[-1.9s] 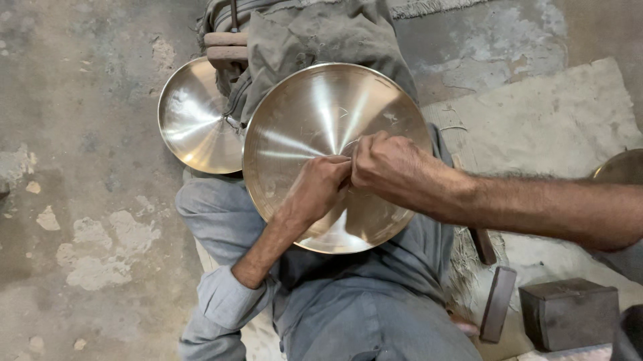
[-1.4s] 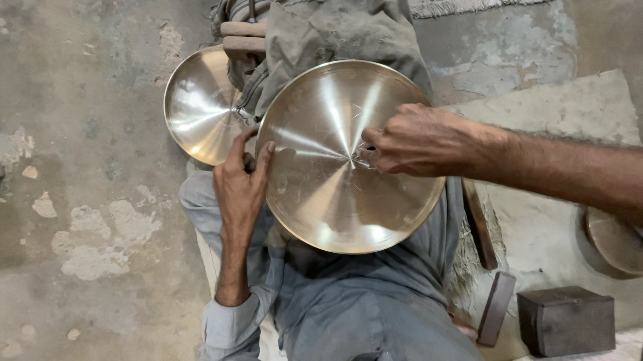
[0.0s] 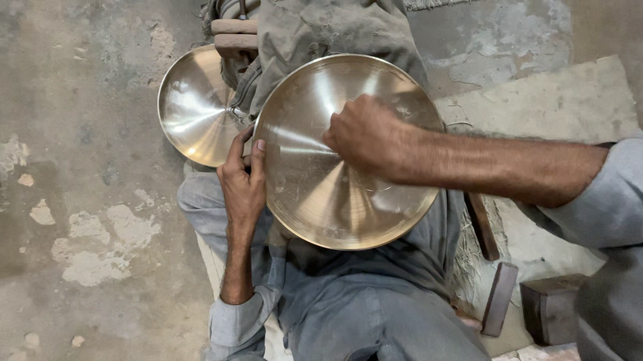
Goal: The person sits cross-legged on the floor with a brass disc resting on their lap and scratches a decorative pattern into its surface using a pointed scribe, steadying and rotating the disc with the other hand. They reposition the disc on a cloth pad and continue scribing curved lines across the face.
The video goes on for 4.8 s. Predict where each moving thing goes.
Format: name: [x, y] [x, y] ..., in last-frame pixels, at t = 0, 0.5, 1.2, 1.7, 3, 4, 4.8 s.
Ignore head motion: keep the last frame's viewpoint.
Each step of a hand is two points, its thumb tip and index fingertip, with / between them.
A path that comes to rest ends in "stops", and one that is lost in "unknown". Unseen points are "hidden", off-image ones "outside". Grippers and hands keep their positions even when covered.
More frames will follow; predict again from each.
pointed metal divider scribe: hidden hidden [370, 154] [373, 150] [365, 156] [394, 143] [398, 135]
left hand: [260, 141]/[253, 127] [258, 151]/[247, 135] [369, 178]/[360, 139] [379, 160]/[383, 140] [357, 157]/[363, 138] [380, 157]/[379, 148] [387, 158]/[383, 147]
right hand: [361, 137]/[375, 137] [402, 127]/[392, 124] [402, 158]/[369, 153] [390, 152]/[364, 135] [395, 163]/[390, 160] [388, 158]/[365, 112] [407, 132]/[375, 93]

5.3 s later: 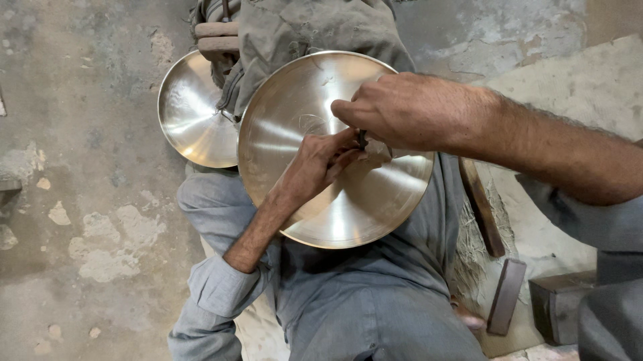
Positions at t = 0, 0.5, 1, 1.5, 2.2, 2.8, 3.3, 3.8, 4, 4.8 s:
pointed metal divider scribe: [368, 139] [362, 151] [366, 151] [374, 138] [376, 139] [362, 157] [349, 156] [354, 155] [354, 158] [347, 159]
left hand: [363, 156]/[367, 139] [325, 150]/[327, 131] [360, 161]/[366, 145] [363, 156]/[367, 139] [362, 156]/[364, 140] [297, 148]/[299, 133] [342, 163]/[348, 145] [357, 159]/[358, 149] [348, 153]/[354, 134] [354, 163]/[360, 150]
right hand: [369, 137]/[342, 109] [372, 143]/[336, 122] [364, 145]/[346, 121] [374, 125]/[344, 92] [369, 121]/[344, 87] [360, 146]/[384, 141] [354, 145]/[351, 128] [355, 151]/[351, 119] [349, 150]/[344, 119] [342, 156]/[351, 127]

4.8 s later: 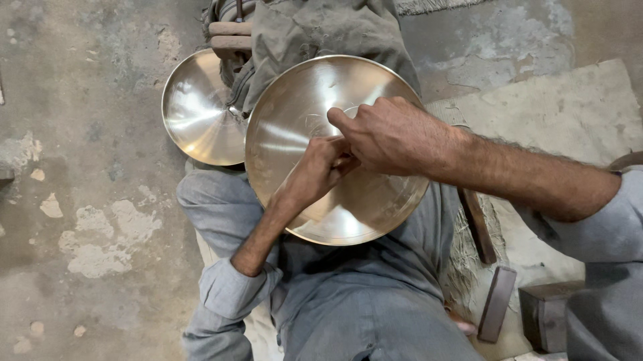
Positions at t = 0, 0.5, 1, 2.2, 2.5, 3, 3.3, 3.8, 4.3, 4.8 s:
pointed metal divider scribe: [352, 157] hidden hidden [337, 158] [364, 178] [340, 155] [334, 162] [355, 146] [351, 140] [376, 162]
left hand: [358, 162]/[364, 150] [348, 164]/[354, 162] [314, 154]/[309, 145] [246, 133]/[237, 127] stops
right hand: [348, 154]/[357, 126] [318, 148]/[320, 120] [370, 161]/[378, 161] [350, 160]/[365, 172] [373, 186]/[409, 187] [360, 181]/[383, 180] [345, 137]/[356, 144] [371, 142]/[356, 139] [373, 137]/[379, 127] [383, 164]/[400, 149]

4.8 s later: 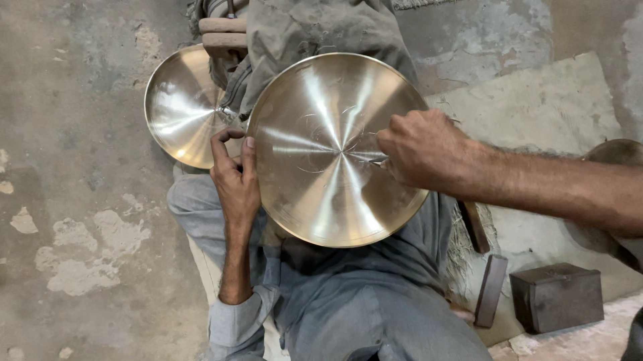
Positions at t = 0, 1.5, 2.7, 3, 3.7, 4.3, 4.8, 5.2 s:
pointed metal divider scribe: [382, 163] [374, 159] [366, 157] [364, 157] [365, 157] [361, 149] [360, 147] [356, 152]
left hand: [248, 138]/[240, 131] [248, 140]/[239, 132] [248, 139]/[239, 132] [250, 140]/[239, 136] [342, 179]/[333, 146] [369, 162]/[373, 144] [367, 160]/[372, 143] [357, 160]/[356, 132]
right hand: [389, 165]/[406, 150] [401, 148]/[411, 155] [376, 195]/[394, 187] [379, 168]/[394, 172] [385, 155]/[358, 149] [375, 146]/[359, 137] [372, 147]/[364, 138] [384, 147]/[367, 139]

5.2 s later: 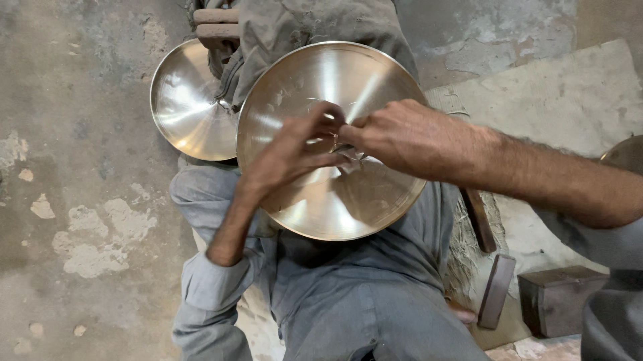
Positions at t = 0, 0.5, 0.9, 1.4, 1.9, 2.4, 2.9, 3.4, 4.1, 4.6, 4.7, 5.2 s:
pointed metal divider scribe: [345, 146] [346, 164] [345, 157] [355, 148] [378, 130] [381, 135] [382, 132] [382, 132] [360, 136] [343, 138] [340, 131] [340, 129]
left hand: [345, 155]/[344, 126] [227, 145]/[214, 133] [239, 156]/[238, 145] [282, 216]/[270, 212] [312, 157]/[310, 146] [358, 138]/[360, 128] [362, 134]/[365, 124] [362, 133]/[365, 125] [351, 140]/[362, 135] [257, 129]/[236, 110] [247, 127]/[220, 109] [240, 126]/[221, 113]
right hand: [373, 141]/[357, 133] [350, 168]/[337, 157] [354, 158]/[334, 147] [363, 157]/[343, 140] [359, 99]/[359, 100] [352, 118]/[362, 108] [356, 111]/[362, 102] [357, 108]/[361, 97] [329, 132]/[354, 106] [354, 130]/[368, 131] [346, 126]/[366, 119] [346, 109]/[361, 113]

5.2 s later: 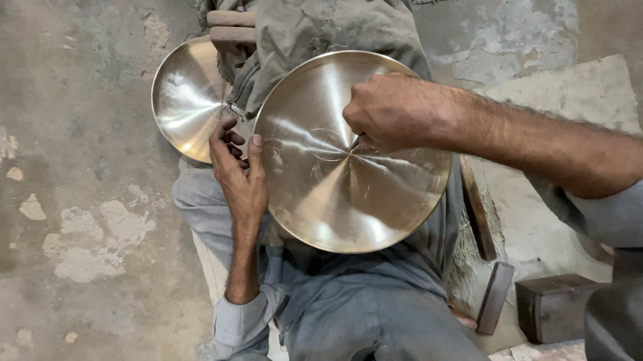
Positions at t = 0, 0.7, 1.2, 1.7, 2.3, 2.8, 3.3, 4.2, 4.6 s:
pointed metal divider scribe: [358, 141] [384, 137] [363, 140] [396, 152] [349, 171] [357, 161] [352, 157] [377, 164] [383, 159]
left hand: [256, 136]/[234, 121] [255, 139]/[238, 126] [255, 139]/[238, 125] [255, 139]/[235, 125] [257, 138]/[236, 124] [257, 139]/[237, 125] [256, 139]/[236, 126] [372, 162]/[376, 152] [381, 159]/[384, 153]
right hand: [365, 122]/[380, 126] [398, 110]/[417, 126] [380, 120]/[399, 118] [405, 148]/[427, 139] [364, 144]/[374, 142] [379, 166]/[387, 164] [378, 172]/[386, 173] [387, 158]/[388, 151] [390, 171]/[397, 153]

